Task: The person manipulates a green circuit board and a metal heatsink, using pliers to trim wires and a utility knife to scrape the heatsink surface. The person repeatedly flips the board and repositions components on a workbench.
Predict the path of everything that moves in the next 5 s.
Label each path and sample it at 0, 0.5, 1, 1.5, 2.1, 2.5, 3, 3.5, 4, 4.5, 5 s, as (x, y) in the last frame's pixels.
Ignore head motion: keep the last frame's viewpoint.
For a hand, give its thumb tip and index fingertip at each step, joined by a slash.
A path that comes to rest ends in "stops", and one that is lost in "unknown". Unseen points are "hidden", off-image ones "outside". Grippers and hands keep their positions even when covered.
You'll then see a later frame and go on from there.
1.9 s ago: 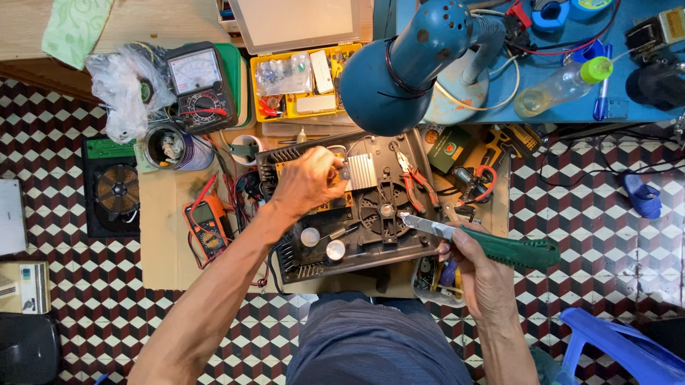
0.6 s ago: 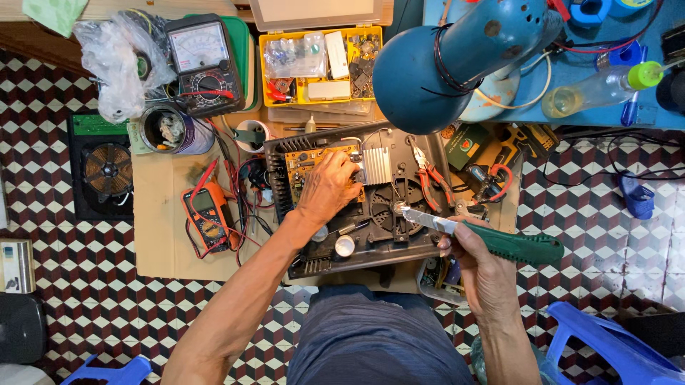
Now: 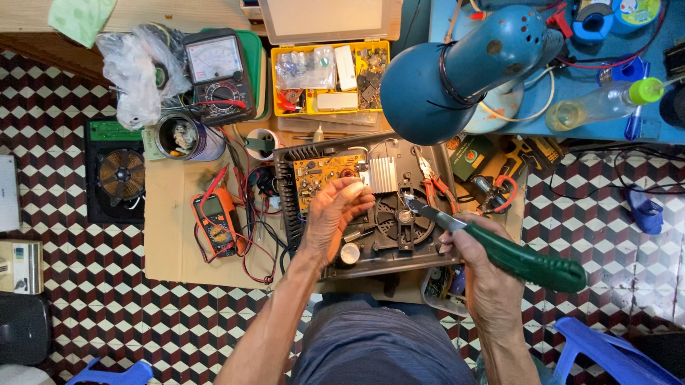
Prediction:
green utility knife: (495, 245) (427, 275) (416, 265) (419, 271) (411, 267) (412, 265) (427, 268) (428, 266) (437, 279) (437, 265) (439, 276)
small flat electronic component: (364, 186) (372, 196) (375, 198) (377, 194) (377, 199) (377, 202) (377, 202) (377, 203) (378, 201) stops
left hand: (355, 188)/(358, 181) (348, 190)/(372, 196) (359, 188)/(377, 201) (359, 186)/(378, 198) (362, 193)/(379, 199) (361, 196)/(381, 203) (362, 194)/(377, 204) (364, 195)/(381, 205) (364, 191)/(377, 201) stops
right hand: (461, 238)/(459, 219) (414, 265)/(396, 238) (411, 268)/(387, 240) (420, 277)/(392, 248) (411, 269)/(385, 239) (413, 270)/(387, 237) (410, 263)/(396, 234) (407, 262)/(395, 232) (412, 277)/(399, 252) (422, 260)/(408, 233) (415, 265)/(408, 242)

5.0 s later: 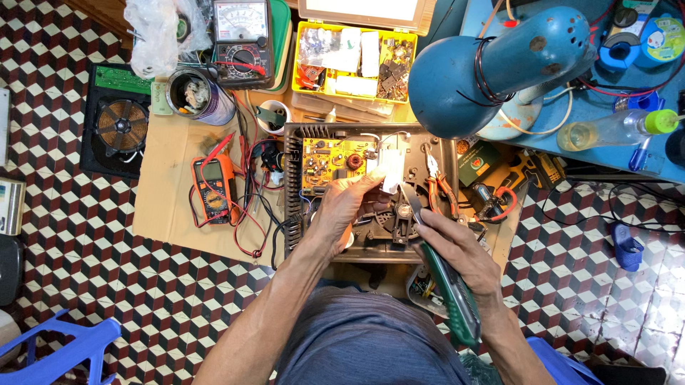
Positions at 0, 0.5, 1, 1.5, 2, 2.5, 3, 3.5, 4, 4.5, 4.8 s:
green utility knife: (440, 266) (428, 270) (425, 271) (432, 260) (426, 254) (427, 263) (437, 268) (425, 264) (426, 261) (420, 260) (426, 265)
right hand: (416, 253)/(415, 228) (419, 267)/(409, 236) (416, 268)/(403, 238) (419, 253)/(409, 224) (415, 248)/(406, 215) (416, 257)/(406, 224) (412, 256)/(411, 228) (415, 260)/(402, 230) (414, 256)/(404, 227) (411, 257)/(401, 225) (415, 258)/(407, 228)

